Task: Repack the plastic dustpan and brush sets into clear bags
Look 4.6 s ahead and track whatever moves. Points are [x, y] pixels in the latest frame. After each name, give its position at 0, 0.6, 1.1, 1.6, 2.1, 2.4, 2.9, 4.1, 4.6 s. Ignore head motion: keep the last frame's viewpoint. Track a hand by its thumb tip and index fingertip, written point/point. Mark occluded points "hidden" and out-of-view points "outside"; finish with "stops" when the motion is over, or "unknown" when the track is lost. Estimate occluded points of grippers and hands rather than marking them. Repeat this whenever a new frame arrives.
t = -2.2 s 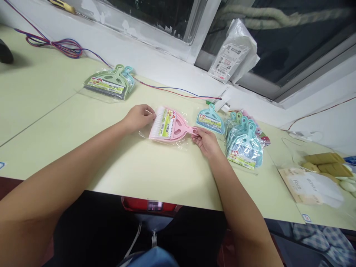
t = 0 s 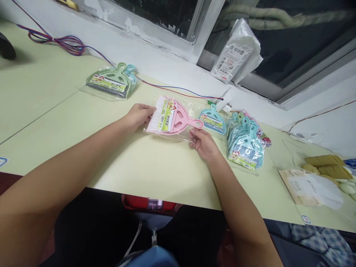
pink brush with white bristles: [174, 117] [158, 109] [150, 93] [165, 107] [175, 124] [174, 139] [172, 148] [171, 149] [176, 146]
pink dustpan: [176, 121] [160, 113] [153, 97] [168, 110] [177, 129] [176, 143] [173, 153] [172, 154] [177, 151]
green and white label card: [168, 116] [154, 108] [143, 92] [160, 106] [170, 122] [169, 135] [166, 148] [152, 147] [140, 130]
clear plastic bag: [174, 121] [201, 124] [192, 123] [188, 115] [183, 111] stops
left hand: [159, 111]/[156, 115] [145, 105]/[142, 107] [131, 91]/[130, 93] [148, 101]/[147, 104] [163, 115]/[162, 119] [164, 128]/[161, 132] [156, 139]/[153, 141] [159, 144]/[163, 138] [160, 128]/[161, 125]
right hand: [190, 131]/[191, 132] [222, 122]/[222, 124] [210, 125]/[211, 126] [209, 123]/[211, 119] [204, 125]/[200, 126] [187, 137]/[187, 140] [182, 141]/[184, 148] [180, 145]/[182, 135] [188, 137]/[188, 131]

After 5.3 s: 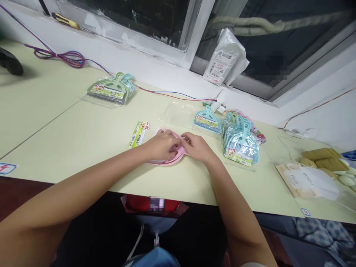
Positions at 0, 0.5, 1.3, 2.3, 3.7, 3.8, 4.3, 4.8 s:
pink brush with white bristles: [168, 150] [168, 149] [166, 147] [168, 147] [155, 137] [152, 131] [161, 140] [160, 139]
pink dustpan: [169, 157] [168, 157] [166, 156] [169, 156] [174, 149] [177, 150] [187, 153] [193, 158]
left hand: [176, 152]/[175, 151] [175, 152]/[176, 151] [172, 149]/[174, 150] [177, 149]/[178, 153] [165, 135]/[166, 137] [160, 127]/[163, 128] [161, 129]/[158, 129] [161, 131]/[159, 130]
right hand: [183, 141]/[180, 141] [186, 156]/[189, 156] [183, 153]/[182, 153] [186, 155]/[185, 156] [192, 151]/[188, 148] [197, 149]/[189, 143] [201, 141]/[197, 135] [198, 136]/[193, 131]

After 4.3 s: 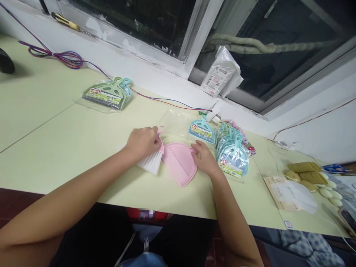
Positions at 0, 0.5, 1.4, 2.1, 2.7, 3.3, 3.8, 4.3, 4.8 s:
pink brush with white bristles: [155, 150] [155, 148] [155, 151] [154, 151] [153, 151] [153, 150] [147, 143] [155, 140] [173, 149]
pink dustpan: [180, 162] [185, 168] [182, 165] [181, 164] [180, 165] [178, 165] [178, 165] [175, 169] [175, 169]
left hand: [155, 139]/[153, 138] [155, 141]/[154, 139] [155, 129]/[152, 132] [160, 138]/[159, 137] [153, 141]/[155, 138] [151, 141]/[154, 139] [148, 133]/[150, 129] [156, 127]/[155, 124] [170, 136]/[169, 138]
right hand: [194, 152]/[191, 145] [192, 147]/[187, 141] [184, 145]/[184, 139] [189, 146]/[187, 143] [188, 149]/[187, 144] [187, 150]/[184, 147] [187, 150]/[185, 146] [188, 147]/[186, 142] [184, 146]/[181, 145]

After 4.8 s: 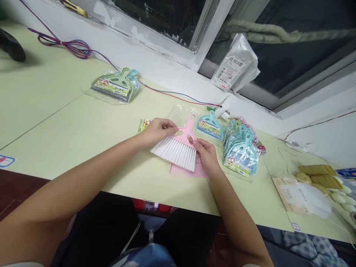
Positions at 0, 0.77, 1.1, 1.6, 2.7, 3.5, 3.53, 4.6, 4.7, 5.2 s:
pink brush with white bristles: [181, 143] [192, 148] [202, 149] [195, 156] [191, 159] [190, 162] [190, 162] [190, 158] stops
left hand: [179, 130]/[177, 132] [189, 144]/[186, 150] [180, 148]/[179, 146] [172, 145]/[181, 138] [173, 154]/[177, 150] [183, 149]/[180, 151] [183, 149]/[180, 150] [179, 150]/[179, 147] [178, 150]/[178, 147] [168, 129]/[167, 129]
right hand: [193, 141]/[190, 140] [194, 144]/[197, 139] [203, 145]/[205, 141] [195, 152]/[191, 146] [188, 157]/[181, 151] [185, 157]/[180, 151] stops

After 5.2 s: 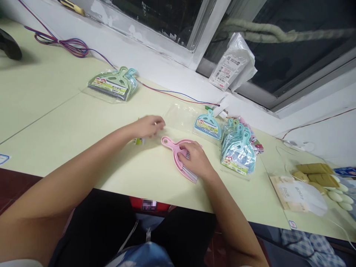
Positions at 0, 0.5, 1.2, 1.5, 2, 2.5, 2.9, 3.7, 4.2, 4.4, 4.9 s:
pink brush with white bristles: [185, 156] [185, 158] [185, 159] [189, 157] [193, 156] [185, 155] stops
pink dustpan: [184, 159] [184, 162] [184, 162] [188, 160] [192, 159] [185, 158] stops
green and white label card: [140, 139] [140, 139] [140, 139] [142, 134] [151, 137] [176, 142] [185, 160] stops
left hand: [165, 127]/[165, 128] [169, 141]/[170, 140] [150, 121]/[152, 114] [148, 126]/[151, 119] [151, 126]/[153, 125] [177, 128]/[174, 126] [178, 143]/[181, 145] [177, 144]/[177, 142] [178, 157]/[185, 148] [179, 156]/[184, 148] [164, 127]/[169, 122]
right hand: [181, 154]/[178, 149] [182, 153]/[179, 148] [184, 152]/[184, 148] [190, 149]/[193, 148] [197, 147]/[196, 148] [193, 146]/[192, 148] [193, 145]/[189, 149] [190, 146]/[189, 150] [186, 156]/[187, 149] [187, 154]/[187, 150] [192, 148]/[188, 151]

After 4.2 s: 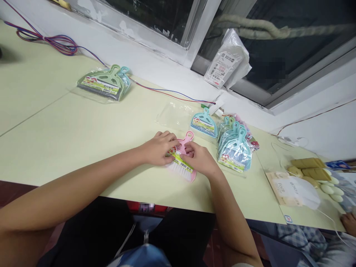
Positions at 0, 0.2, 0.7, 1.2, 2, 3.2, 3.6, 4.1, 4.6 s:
pink brush with white bristles: [181, 154] [182, 154] [182, 155] [182, 155] [188, 156] [190, 156] stops
pink dustpan: [181, 158] [181, 158] [180, 159] [181, 159] [187, 159] [189, 159] [189, 159] [192, 157] [192, 157]
green and white label card: [180, 161] [180, 161] [180, 159] [181, 160] [186, 160] [189, 160] stops
clear plastic bag: [175, 116] [175, 116] [175, 116] [163, 123] [165, 137] [161, 131] stops
left hand: [174, 157]/[180, 148] [175, 156]/[180, 148] [159, 126]/[164, 121] [164, 132]/[160, 136] [153, 136]/[153, 125] [151, 137]/[159, 114] [141, 133]/[147, 111] [146, 127]/[151, 110] [146, 127]/[153, 115]
right hand: [182, 156]/[183, 149] [182, 154]/[183, 150] [188, 147]/[184, 151] [187, 148]/[184, 151] [189, 147]/[190, 153] [188, 149]/[193, 152] [189, 148]/[194, 152] [168, 145]/[168, 140] [161, 132]/[163, 127]

